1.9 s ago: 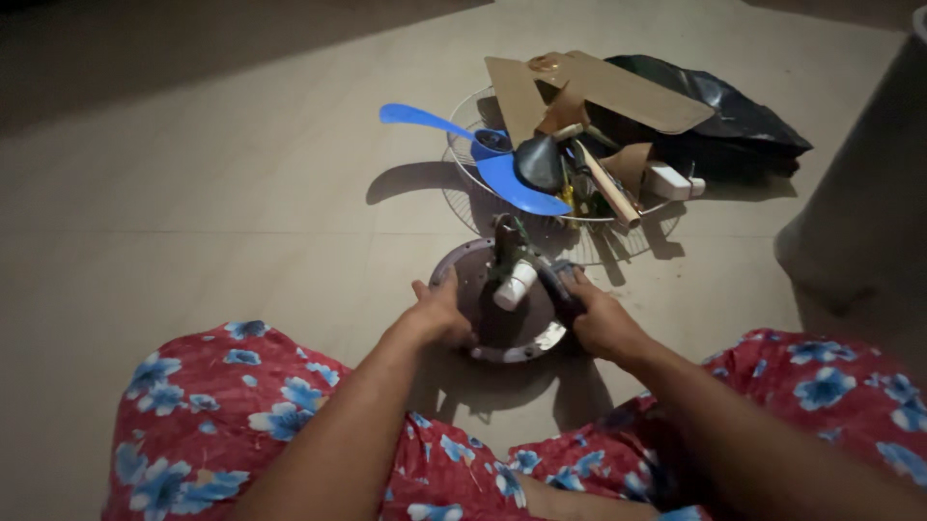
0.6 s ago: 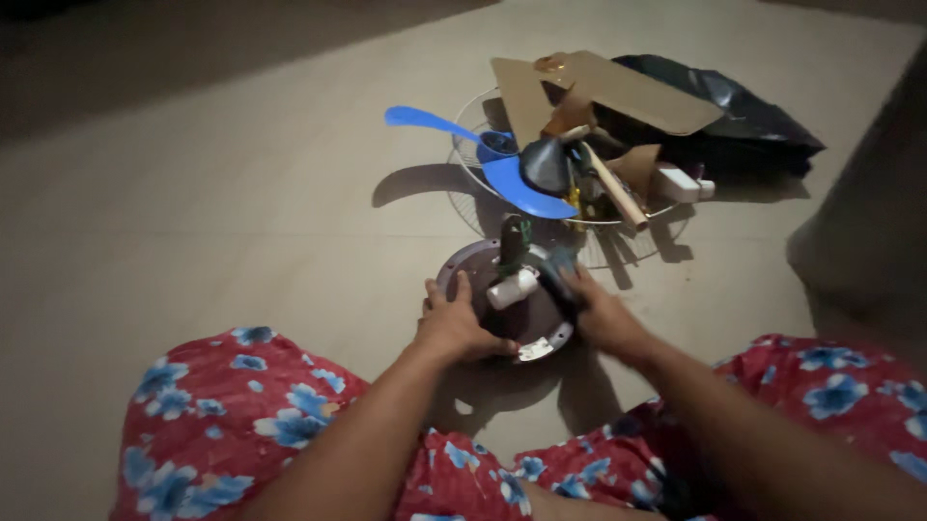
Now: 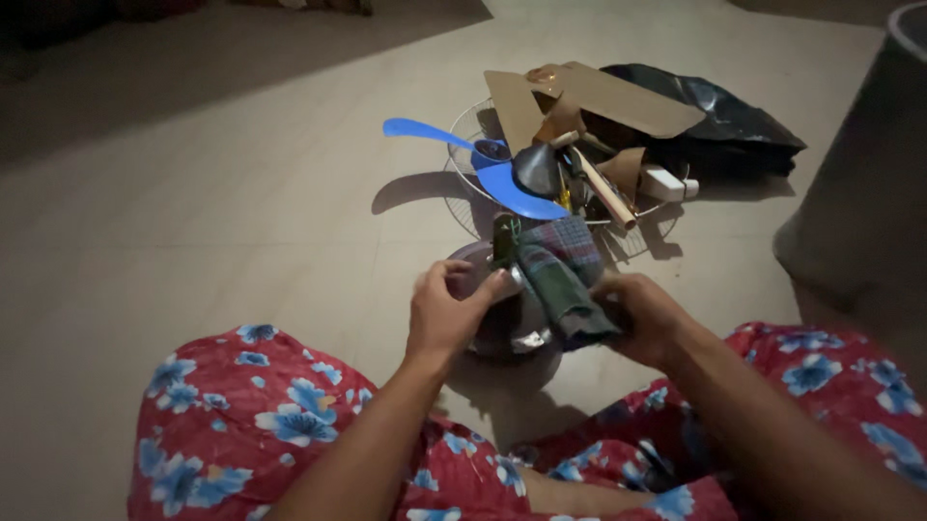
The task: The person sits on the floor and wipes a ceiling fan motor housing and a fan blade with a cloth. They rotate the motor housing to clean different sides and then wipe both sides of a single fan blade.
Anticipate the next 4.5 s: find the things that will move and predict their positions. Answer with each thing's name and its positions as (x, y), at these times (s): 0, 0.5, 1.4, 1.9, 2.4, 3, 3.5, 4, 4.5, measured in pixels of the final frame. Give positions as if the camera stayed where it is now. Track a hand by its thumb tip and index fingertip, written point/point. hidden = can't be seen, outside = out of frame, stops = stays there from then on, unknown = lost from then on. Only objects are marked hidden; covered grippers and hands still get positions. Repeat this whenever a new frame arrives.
round maroon fan motor housing: (500, 300) (508, 290) (511, 292) (515, 288) (512, 289) (516, 290) (510, 294) stops
folded dark plaid cloth: (562, 281) (394, 208) (449, 322) (446, 245) (487, 358) (435, 256) (437, 314) (454, 225) (475, 317)
left hand: (499, 280)/(472, 274) (418, 243)/(396, 209) (482, 315)/(463, 278) (447, 267)/(452, 261) (476, 314)/(478, 307) (444, 286)/(441, 280) (468, 327)/(467, 321) (463, 233)/(458, 247) (495, 322)/(469, 337)
right hand: (592, 286)/(576, 286) (562, 332)/(560, 266) (536, 370)/(531, 281) (539, 372)/(534, 284) (540, 369)/(534, 284) (551, 356)/(538, 283) (532, 331)/(556, 274) (536, 331)/(548, 273) (535, 331)/(546, 274)

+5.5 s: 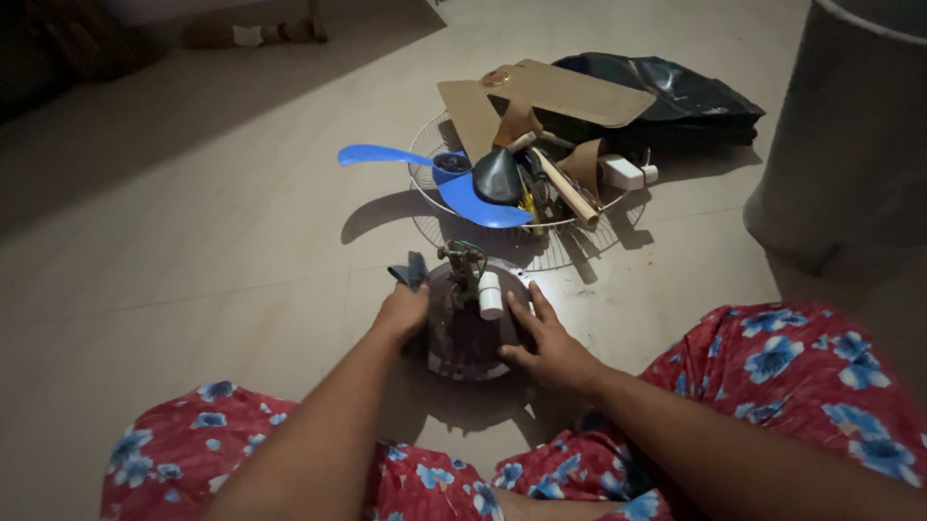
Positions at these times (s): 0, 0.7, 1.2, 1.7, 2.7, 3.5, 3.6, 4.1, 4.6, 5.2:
folded dark plaid cloth: (410, 274) (410, 338) (435, 268) (447, 273) (414, 326) (412, 329) (414, 274) (428, 303) (459, 259) (436, 274)
left hand: (423, 285)/(409, 290) (455, 307)/(451, 310) (436, 284)/(436, 275) (436, 299)/(444, 285) (431, 354)/(423, 340) (430, 348)/(419, 322) (412, 307)/(418, 279) (434, 332)/(429, 320) (452, 287)/(466, 265) (425, 298)/(430, 280)
right hand: (504, 353)/(509, 296) (500, 352)/(517, 290) (505, 346)/(518, 290) (505, 345)/(517, 288) (509, 340)/(520, 285) (512, 337)/(531, 281) (505, 348)/(527, 285) (504, 353)/(523, 283) (497, 358)/(527, 282) (496, 356)/(533, 276)

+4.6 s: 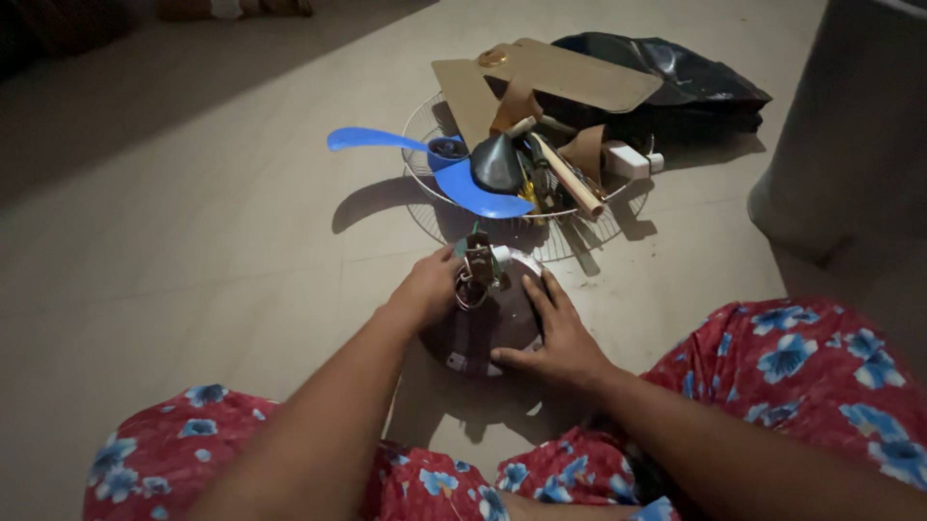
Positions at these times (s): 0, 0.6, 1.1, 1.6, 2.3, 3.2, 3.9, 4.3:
folded dark plaid cloth: (458, 253) (433, 269) (418, 307) (450, 227) (415, 280) (432, 313) (411, 307) (513, 411)
left hand: (450, 283)/(465, 260) (422, 295)/(427, 276) (437, 339)/(417, 300) (438, 264)/(436, 226) (438, 309)/(445, 287) (442, 342)/(430, 316) (428, 319)/(422, 314) (496, 389)/(515, 380)
right hand: (500, 359)/(530, 278) (498, 357)/(536, 272) (522, 340)/(564, 256) (504, 355)/(540, 274) (503, 345)/(539, 271) (504, 341)/(536, 272) (504, 347)/(528, 271) (505, 342)/(534, 279)

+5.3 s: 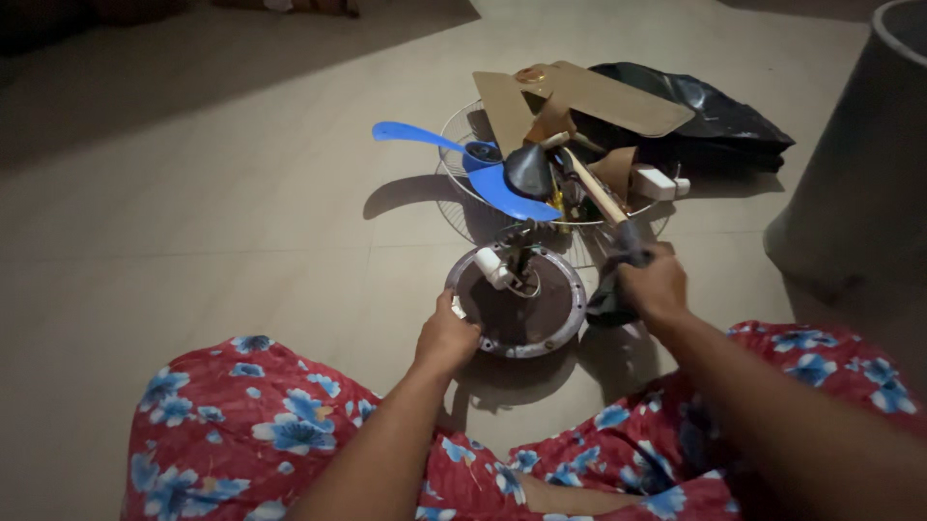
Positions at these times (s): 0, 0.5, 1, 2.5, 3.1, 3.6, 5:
round maroon fan motor housing: (516, 300) (513, 299) (510, 302) (516, 302) (519, 302) (517, 303) (489, 295)
folded dark plaid cloth: (617, 282) (601, 265) (555, 237) (561, 278) (576, 264) (558, 242) (566, 309)
left hand: (478, 328)/(447, 290) (476, 325)/(445, 286) (469, 324)/(445, 291) (481, 331)/(449, 285) (522, 334)/(473, 279) (504, 333)/(462, 271) (503, 230)/(496, 242)
right hand: (624, 274)/(623, 268) (603, 272)/(587, 247) (573, 259)/(550, 238) (568, 265)/(543, 251) (580, 288)/(579, 270) (579, 264)/(555, 245) (540, 305)/(549, 309)

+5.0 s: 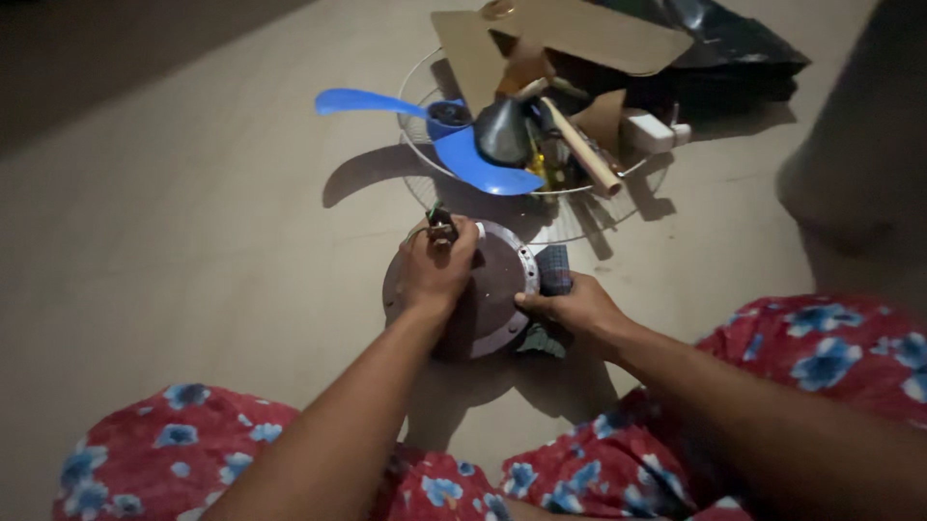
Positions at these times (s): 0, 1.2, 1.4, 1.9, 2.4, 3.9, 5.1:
round maroon fan motor housing: (461, 288) (257, 257) (244, 259) (231, 261) (256, 247) stops
folded dark plaid cloth: (547, 300) (319, 282) (376, 294) (529, 311) (579, 287) (640, 231) (638, 238)
left hand: (462, 220)/(458, 231) (222, 190)/(218, 201) (201, 193)/(196, 204) (191, 196)/(184, 212) (271, 255)/(159, 244) (537, 158)/(483, 106) (515, 131)/(467, 143)
right hand: (518, 300)/(528, 300) (317, 267)/(316, 271) (381, 280)/(372, 284) (537, 297)/(526, 307) (598, 269)/(578, 284) (642, 207)/(623, 220) (637, 214)/(622, 230)

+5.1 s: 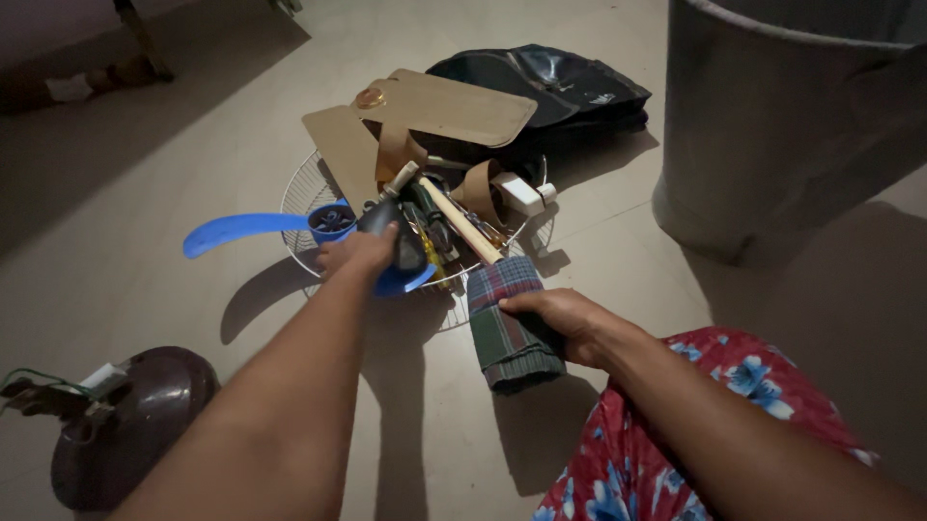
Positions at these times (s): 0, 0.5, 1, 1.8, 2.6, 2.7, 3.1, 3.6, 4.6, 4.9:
folded dark plaid cloth: (514, 323) (516, 320) (514, 321) (517, 303) (514, 298) (514, 298) (517, 299) stops
long tan ceiling fan blade: (345, 153) (345, 153) (345, 153) (345, 153) (339, 154) (341, 155) (343, 160) (328, 165) (191, 103) (156, 109)
left hand: (393, 226)/(353, 244) (339, 260)/(338, 280) (333, 264)/(341, 276) (327, 282)/(331, 299) (351, 202)/(332, 196) (361, 205)/(336, 200) (357, 195)/(328, 195) (328, 158)/(304, 162) (221, 148)/(208, 147) (181, 143)/(169, 142)
right hand: (504, 303)/(500, 315) (506, 300)/(497, 310) (506, 299)/(500, 313) (507, 282)/(504, 294) (506, 276)/(502, 292) (506, 275)/(503, 292) (508, 274)/(507, 293) (507, 278)/(503, 293) (508, 285)/(503, 299) (518, 278)/(511, 284)

